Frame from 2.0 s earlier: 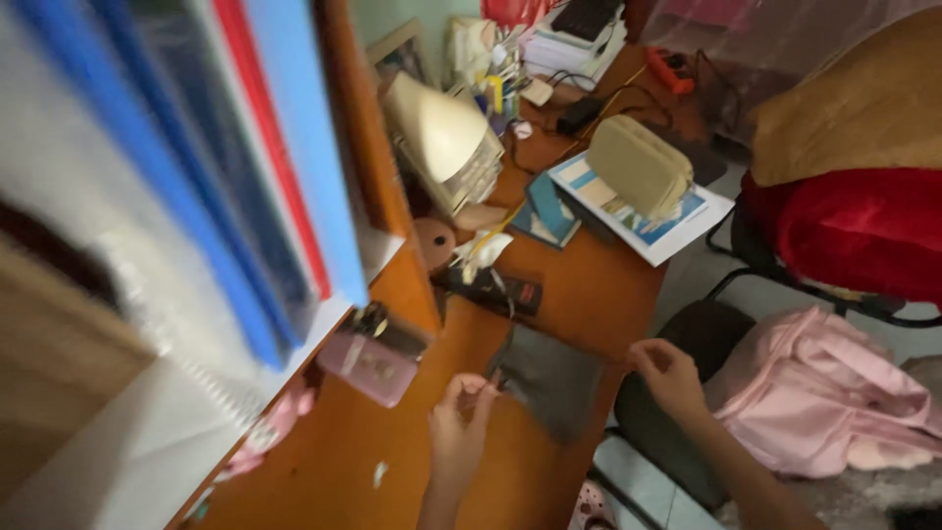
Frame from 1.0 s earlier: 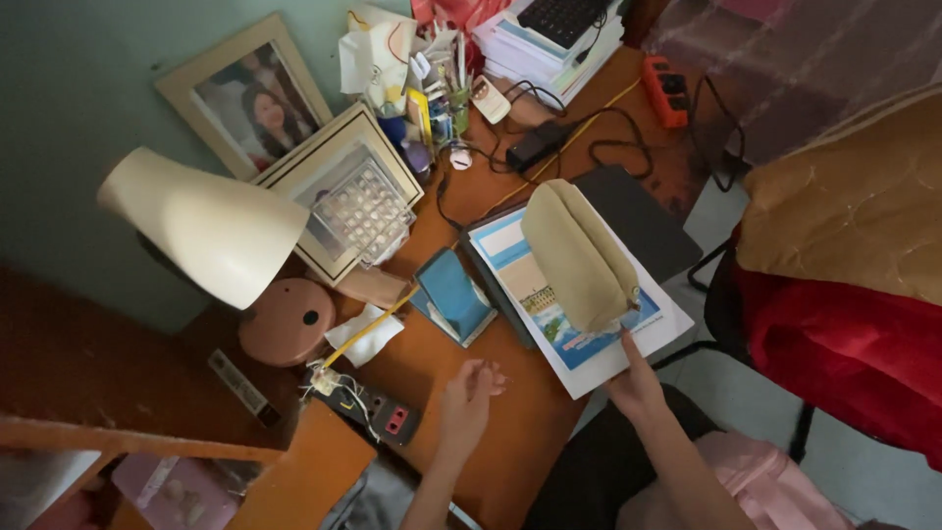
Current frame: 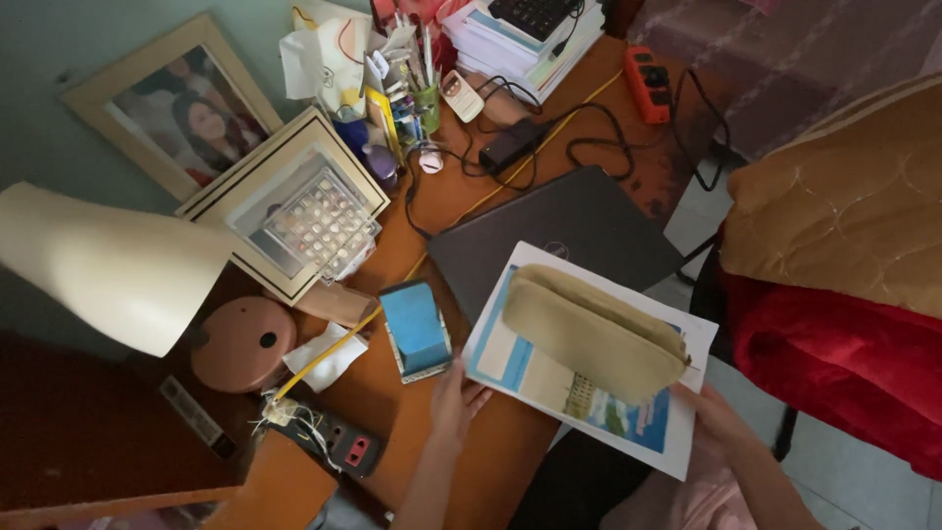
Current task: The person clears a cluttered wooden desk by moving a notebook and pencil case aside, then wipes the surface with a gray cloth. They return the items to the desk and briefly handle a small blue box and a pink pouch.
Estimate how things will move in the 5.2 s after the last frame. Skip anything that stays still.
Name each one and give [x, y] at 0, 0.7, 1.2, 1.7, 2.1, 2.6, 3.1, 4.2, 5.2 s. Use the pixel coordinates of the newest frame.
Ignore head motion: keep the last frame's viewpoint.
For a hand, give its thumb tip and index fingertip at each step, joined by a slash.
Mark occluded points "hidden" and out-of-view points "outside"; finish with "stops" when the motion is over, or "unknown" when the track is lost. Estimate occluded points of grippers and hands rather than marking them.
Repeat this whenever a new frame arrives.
blue notebook with white papers: [586, 368] [593, 390] outside outside outside outside outside outside outside
beige pencil case: [595, 331] [594, 337] [491, 494] outside outside outside outside outside outside
left hand: [458, 356]/[467, 352] [485, 388]/[470, 386] outside outside outside outside outside outside outside
right hand: [671, 382]/[661, 377] [683, 386]/[676, 377] [639, 470]/[630, 435] outside outside outside outside outside outside

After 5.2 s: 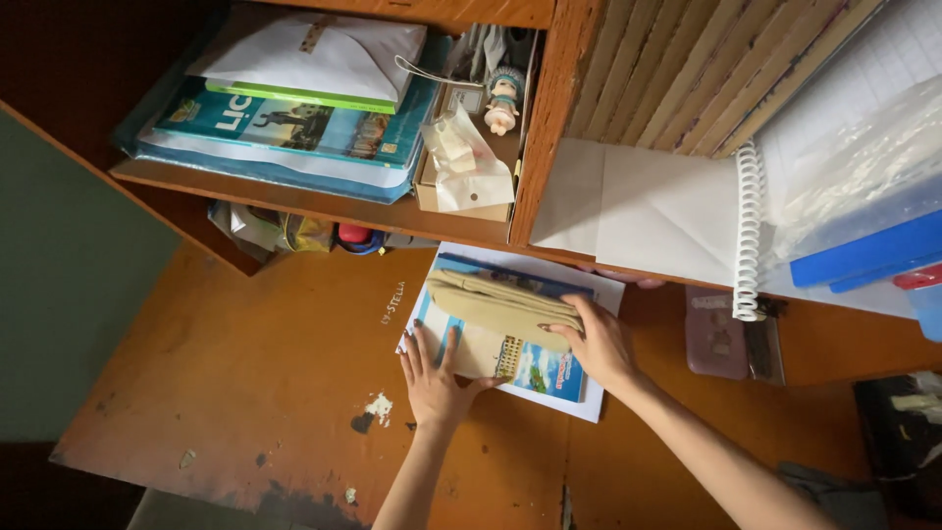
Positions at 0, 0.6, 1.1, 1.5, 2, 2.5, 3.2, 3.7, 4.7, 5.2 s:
beige pencil case: [505, 308] [515, 312] [512, 290] stops
gray cloth: [832, 496] [832, 496] [832, 496] [832, 496] [832, 496] [832, 496] outside [803, 461] [816, 510] [874, 525]
left hand: [498, 381]/[451, 325] [499, 379]/[459, 323] [500, 376]/[461, 320] [478, 358]/[462, 336] [551, 445]/[549, 440] outside outside outside [670, 504]/[657, 460] [671, 495]/[657, 451]
right hand: [551, 327]/[562, 299] [562, 331]/[575, 307] [555, 300]/[566, 278] [562, 322]/[586, 265] [655, 447]/[650, 419] outside [771, 527]/[807, 495] [791, 468]/[785, 433] [782, 512]/[786, 470] [900, 500]/[882, 486]

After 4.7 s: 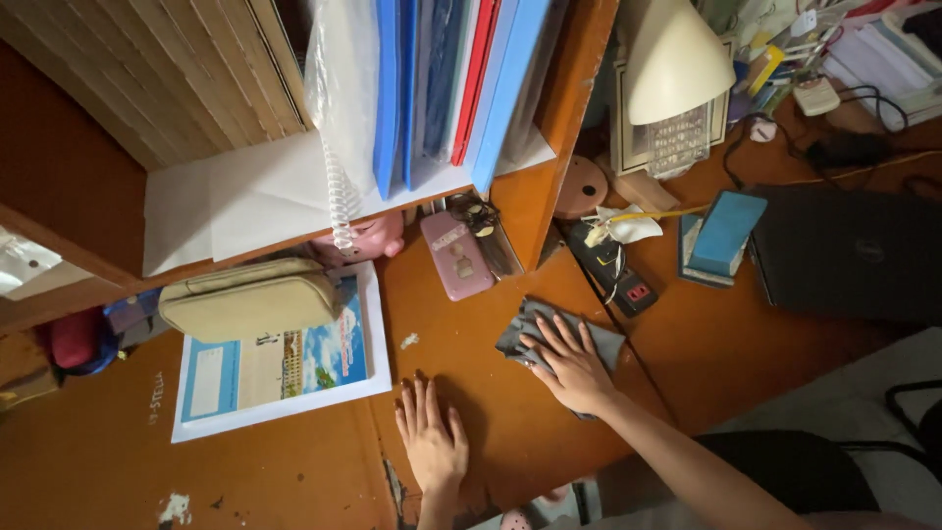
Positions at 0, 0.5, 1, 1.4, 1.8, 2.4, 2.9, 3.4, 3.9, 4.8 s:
white tissue: [630, 224] [630, 224] [629, 225] [656, 261] [553, 207] [567, 227] stops
small blue box: [721, 236] [721, 236] [721, 236] [721, 236] [721, 236] [721, 236] [721, 236] [721, 236] [742, 268] [810, 182]
white string: [614, 268] [614, 268] [614, 268] [614, 268] [614, 268] [613, 261] [646, 252] stops
left hand: [451, 409]/[430, 380] [448, 401]/[427, 373] [524, 308]/[516, 290] [563, 288]/[556, 269] [554, 303]/[545, 282] [569, 349]/[527, 319] [562, 347]/[524, 316] [606, 304]/[607, 280] [661, 254]/[666, 235] [851, 185]/[803, 145]
right hand: [533, 366]/[523, 334] [570, 310]/[562, 307] [638, 245]/[652, 250] [666, 269]/[673, 272] [559, 220]/[569, 228] [606, 216]/[596, 210] [691, 277]/[687, 280] [748, 228]/[772, 201] [782, 236]/[784, 230] [873, 145]/[859, 139]

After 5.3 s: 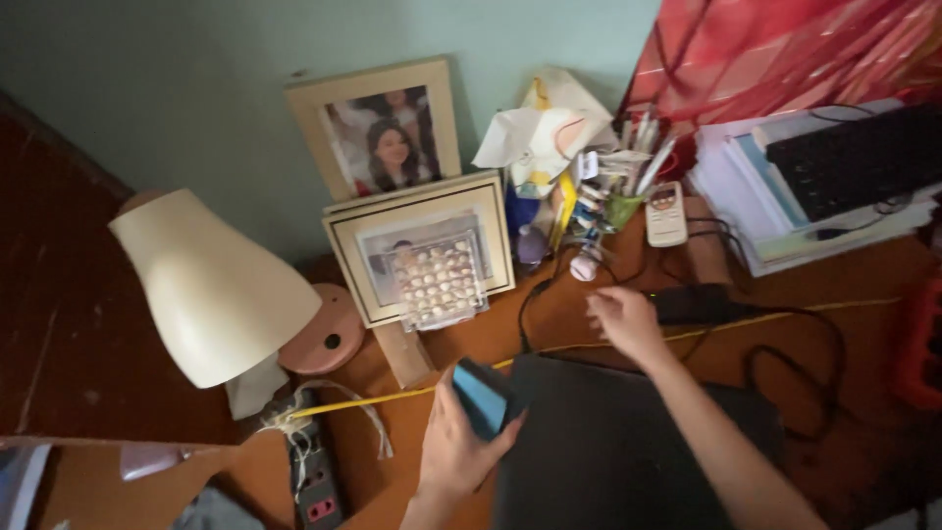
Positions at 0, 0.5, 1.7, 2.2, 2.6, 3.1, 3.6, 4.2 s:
small blue box: [483, 397] [433, 441] [432, 467] stops
small pink pouch: [583, 266] [587, 269] [559, 332] [569, 343] [601, 348] [599, 347] [623, 293] [621, 277]
black charger cable: [539, 290] [539, 290] [539, 290] [539, 290] [539, 290] [539, 290] [646, 314] [628, 329]
left hand: [520, 417]/[457, 367] [460, 464]/[400, 420] [524, 352]/[512, 328] [572, 326]/[573, 331] [581, 326]/[614, 332] [573, 348]/[596, 321] [651, 307]/[622, 283] [638, 280]/[624, 263]
right hand: [592, 294]/[582, 297] [570, 263]/[590, 303] [548, 364]/[567, 334] [579, 367]/[573, 359] [673, 355]/[660, 331] [629, 282]/[627, 253] [665, 320]/[664, 307] [660, 343]/[648, 318]

